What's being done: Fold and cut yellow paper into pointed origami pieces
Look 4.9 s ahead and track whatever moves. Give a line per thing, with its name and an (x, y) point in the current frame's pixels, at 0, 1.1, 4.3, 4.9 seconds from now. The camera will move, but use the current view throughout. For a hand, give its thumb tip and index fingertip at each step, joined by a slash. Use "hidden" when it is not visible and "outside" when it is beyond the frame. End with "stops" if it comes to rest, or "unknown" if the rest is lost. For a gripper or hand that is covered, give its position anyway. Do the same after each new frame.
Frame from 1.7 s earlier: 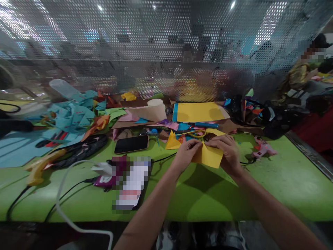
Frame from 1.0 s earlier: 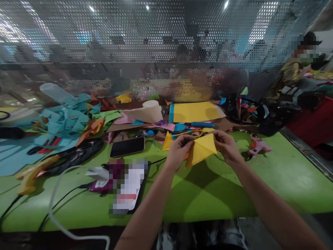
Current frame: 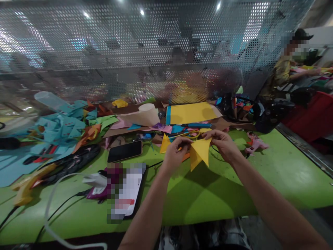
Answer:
yellow folded origami paper: (200, 152) (205, 144) (187, 153) (200, 151)
left hand: (190, 145)/(191, 143) (195, 146)/(198, 143) (171, 134)/(174, 135) (193, 144)/(195, 143)
right hand: (207, 141)/(207, 137) (199, 144)/(199, 142) (219, 154)/(215, 129) (204, 147)/(203, 142)

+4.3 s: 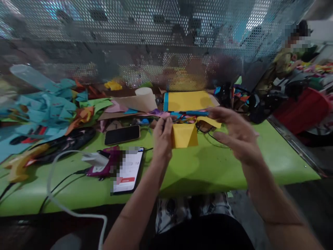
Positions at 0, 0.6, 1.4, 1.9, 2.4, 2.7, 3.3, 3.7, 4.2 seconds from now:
yellow folded origami paper: (185, 135) (197, 136) (203, 141) (206, 139) stops
left hand: (170, 117)/(173, 118) (190, 129)/(192, 128) (194, 135)/(195, 133) (194, 136)/(197, 136) (197, 134)/(194, 135) (196, 136)/(194, 136) stops
right hand: (217, 133)/(215, 111) (200, 133)/(200, 127) (200, 129)/(201, 131) (208, 127)/(211, 125) (208, 127)/(207, 123) (211, 124)/(209, 120) (205, 127)/(205, 128) (205, 126)/(205, 126) (208, 123)/(206, 125)

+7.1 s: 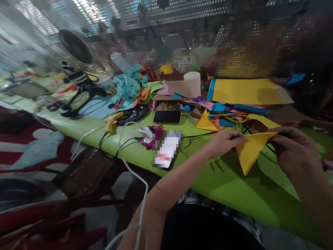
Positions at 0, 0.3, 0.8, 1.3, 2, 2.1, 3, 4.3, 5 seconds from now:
yellow folded origami paper: (252, 149) (247, 145) (251, 147) (244, 140) (245, 138) (247, 144) (244, 132) (249, 147) (242, 136)
left hand: (249, 139)/(247, 143) (243, 136)/(243, 142) (253, 141)/(249, 139) (246, 135)/(241, 135) (242, 143)/(243, 143) (240, 146)/(242, 147) (243, 135)/(240, 139) (245, 147)/(241, 150) (246, 133)/(243, 138)
right hand: (272, 137)/(278, 131) (277, 129)/(262, 127) (263, 131)/(265, 134) (258, 133)/(258, 135) (252, 138)/(252, 137) (250, 140)/(250, 136) (254, 136)/(254, 136) (256, 135)/(258, 138) (252, 137)/(255, 141)

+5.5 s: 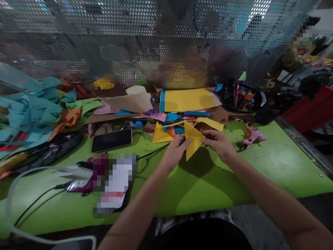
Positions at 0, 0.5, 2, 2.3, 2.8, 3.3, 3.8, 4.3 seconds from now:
yellow folded origami paper: (192, 139) (199, 144) (191, 140) (192, 140) (193, 139) (195, 142) (192, 145) (191, 137)
left hand: (193, 140)/(193, 142) (190, 139)/(190, 131) (193, 139)/(193, 137) (193, 139)/(192, 137) (194, 139)/(192, 137) (186, 134)/(186, 133) (194, 140)/(192, 137) (197, 141)/(197, 139)
right hand: (200, 141)/(199, 134) (205, 137)/(204, 136) (201, 137)/(203, 138) (203, 135)/(205, 138) (199, 138)/(204, 141) (206, 139)/(204, 139) (201, 143)/(197, 142) (199, 140)/(201, 141)

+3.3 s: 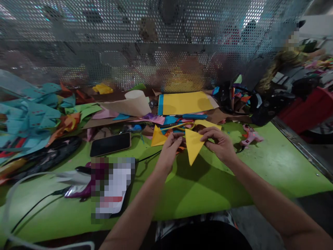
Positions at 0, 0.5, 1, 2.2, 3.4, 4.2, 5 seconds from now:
yellow folded origami paper: (193, 144) (190, 147) (189, 140) (191, 139) (188, 143) (186, 146) (193, 137)
left hand: (184, 137)/(184, 135) (192, 142)/(190, 140) (195, 144)/(195, 142) (190, 139)/(191, 139) (188, 138)/(187, 139) (185, 139)/(183, 140) (195, 145)/(192, 141)
right hand: (204, 141)/(202, 142) (199, 145)/(195, 145) (197, 143)/(199, 143) (199, 140)/(199, 138) (198, 143)/(195, 141) (193, 148)/(197, 151) (195, 145)/(199, 146)

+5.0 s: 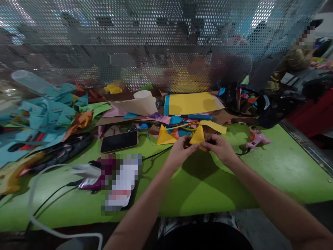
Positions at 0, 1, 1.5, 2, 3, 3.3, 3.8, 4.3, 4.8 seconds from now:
yellow folded origami paper: (198, 137) (196, 137) (195, 139) (181, 128) (173, 124) (175, 125) (173, 124) (174, 126) (180, 128)
yellow and red handled scissors: (186, 126) (186, 126) (186, 126) (186, 126) (186, 126) (187, 128) (189, 132) (194, 109) (196, 125)
left hand: (201, 145)/(197, 141) (193, 139)/(190, 144) (189, 138)/(188, 141) (177, 130)/(175, 132) (167, 125)/(166, 128) (169, 126)/(169, 128) (169, 126)/(169, 129) (168, 125)/(169, 128) (176, 134)/(181, 129)
right hand: (200, 144)/(204, 146) (204, 139)/(208, 143) (204, 138)/(205, 146) (192, 128)/(187, 127) (191, 126)/(187, 124) (187, 124)/(184, 123) (187, 124)/(185, 117) (191, 117)/(187, 109) (186, 128)/(191, 124)

